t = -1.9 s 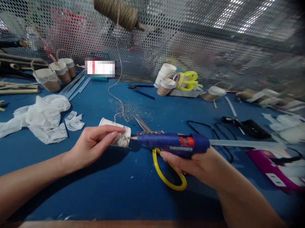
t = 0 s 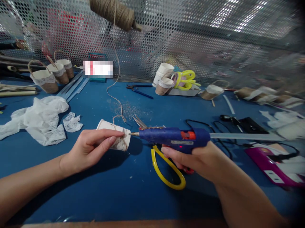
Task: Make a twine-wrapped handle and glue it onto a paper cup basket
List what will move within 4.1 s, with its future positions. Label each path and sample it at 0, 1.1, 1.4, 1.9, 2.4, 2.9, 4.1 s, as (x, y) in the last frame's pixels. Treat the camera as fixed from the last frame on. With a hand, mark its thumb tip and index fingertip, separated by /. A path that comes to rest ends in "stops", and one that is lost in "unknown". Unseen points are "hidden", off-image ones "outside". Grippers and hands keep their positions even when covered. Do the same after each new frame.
right hand: (162, 149)/(176, 163) (163, 148)/(172, 156) (163, 150)/(171, 156) (163, 152)/(173, 158) (162, 149)/(174, 158) (162, 150)/(170, 157) (161, 150)/(165, 155)

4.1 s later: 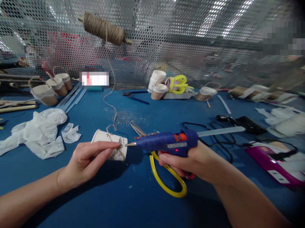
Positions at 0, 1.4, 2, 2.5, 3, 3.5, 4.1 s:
blue hot glue gun: (171, 142) (169, 136) (173, 114) (163, 120) (166, 124) stops
white printed paper cup: (110, 145) (110, 146) (108, 142) (113, 147) (118, 157) (117, 159) (119, 164)
strand of jute twine: (106, 103) (106, 103) (103, 102) (98, 104) (102, 109) (109, 111) (110, 111)
left hand: (109, 150)/(119, 147) (107, 154)/(119, 149) (107, 147)/(116, 142) (112, 157)/(122, 151) (116, 167)/(128, 162) (116, 157)/(124, 151) (117, 163)/(126, 158)
right hand: (158, 156)/(162, 161) (157, 149)/(160, 158) (165, 118)/(169, 123) (158, 119)/(166, 125) (115, 135)/(113, 137) (143, 126)/(140, 129) (137, 129)/(135, 133)

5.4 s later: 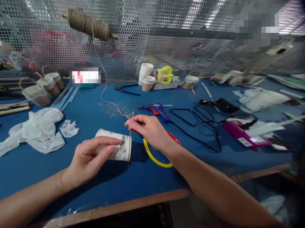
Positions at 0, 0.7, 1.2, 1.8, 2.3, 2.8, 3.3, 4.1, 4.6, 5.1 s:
white printed paper cup: (114, 145) (111, 142) (111, 139) (111, 139) (111, 139) (111, 136) (108, 134) (110, 134) (113, 135) (115, 131)
left hand: (112, 147)/(119, 143) (110, 143)/(116, 138) (108, 134)/(113, 130) (108, 131)/(112, 128) (109, 132)/(113, 128) (108, 130)/(112, 127) (108, 130)/(112, 125) (109, 136)/(114, 127) (113, 146)/(121, 136) (114, 148)/(118, 128)
right hand: (126, 122)/(126, 126) (121, 128)/(123, 133) (117, 130)/(123, 134) (117, 130)/(123, 134) (117, 130)/(123, 134) (121, 125)/(125, 132) (124, 137)/(124, 139) (125, 136)/(125, 138) (128, 129)/(130, 132) (129, 126)/(131, 130)

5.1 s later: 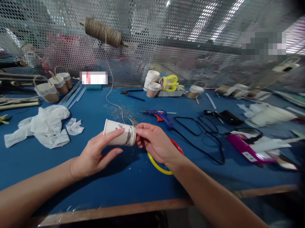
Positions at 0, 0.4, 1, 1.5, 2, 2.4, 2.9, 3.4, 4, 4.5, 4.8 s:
white printed paper cup: (120, 133) (121, 128) (137, 110) (145, 99) (149, 103) (158, 106) (152, 111) (128, 135) (123, 133) (125, 137) (127, 144)
strand of jute twine: (109, 101) (108, 101) (107, 99) (111, 97) (110, 100) (112, 103) (119, 101) (118, 100) (115, 98) stops
scissors with red and yellow handles: (151, 152) (151, 152) (151, 152) (153, 134) (154, 130) stops
left hand: (117, 149)/(124, 130) (99, 116)/(104, 112) (130, 155)/(132, 143) (164, 156)/(162, 156) (107, 153)/(100, 126) outside/(252, 221) outside/(223, 221) (120, 134)/(119, 133) (122, 138)/(124, 132) (127, 139)/(131, 136) (128, 145)/(132, 149)
right hand: (134, 130)/(135, 134) (137, 127)/(137, 131) (152, 111)/(154, 114) (163, 103)/(162, 107) (166, 105)/(167, 108) (177, 107)/(179, 110) (170, 113)/(171, 117) (143, 135)/(144, 139) (139, 132)/(139, 137) (143, 128)/(142, 135) (136, 128)/(128, 135)

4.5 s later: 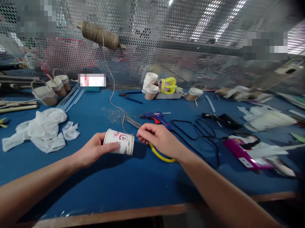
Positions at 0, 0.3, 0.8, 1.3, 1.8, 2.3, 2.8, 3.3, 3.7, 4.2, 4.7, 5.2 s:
blue hot glue gun: (157, 117) (157, 117) (157, 117) (156, 116) (165, 106) (158, 136) (157, 140) (155, 141) (155, 141) (156, 141) (155, 141) (158, 142)
white printed paper cup: (119, 142) (121, 149) (120, 153) (116, 147) (113, 141) (111, 137) (113, 138) stops
strand of jute twine: (111, 100) (110, 101) (105, 108) stops
left hand: (121, 144)/(125, 140) (121, 150)/(126, 153) (122, 142)/(118, 157) (118, 138)/(120, 147) (114, 131)/(116, 139) (113, 127)/(114, 135) (115, 128)/(116, 136) stops
right hand: (137, 133)/(137, 140) (130, 133)/(122, 139) (122, 142)/(112, 142) (158, 119)/(158, 121) (160, 120)/(161, 116) (149, 145)/(153, 149) (150, 148)/(157, 156) (150, 148)/(160, 157) (150, 149)/(158, 156) (151, 149)/(153, 153) (150, 148)/(152, 152) (152, 150)/(154, 156)

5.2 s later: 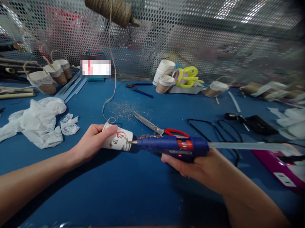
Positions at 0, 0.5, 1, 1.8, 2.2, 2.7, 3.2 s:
blue hot glue gun: (174, 147) (175, 144) (177, 142) (179, 143) (177, 146) (178, 139) (179, 144)
left hand: (120, 127)/(122, 137) (118, 128)/(120, 138) (117, 129)/(119, 139) (118, 131)/(118, 142) (116, 133)/(119, 142) (116, 134)/(118, 145) (115, 135)/(118, 146)

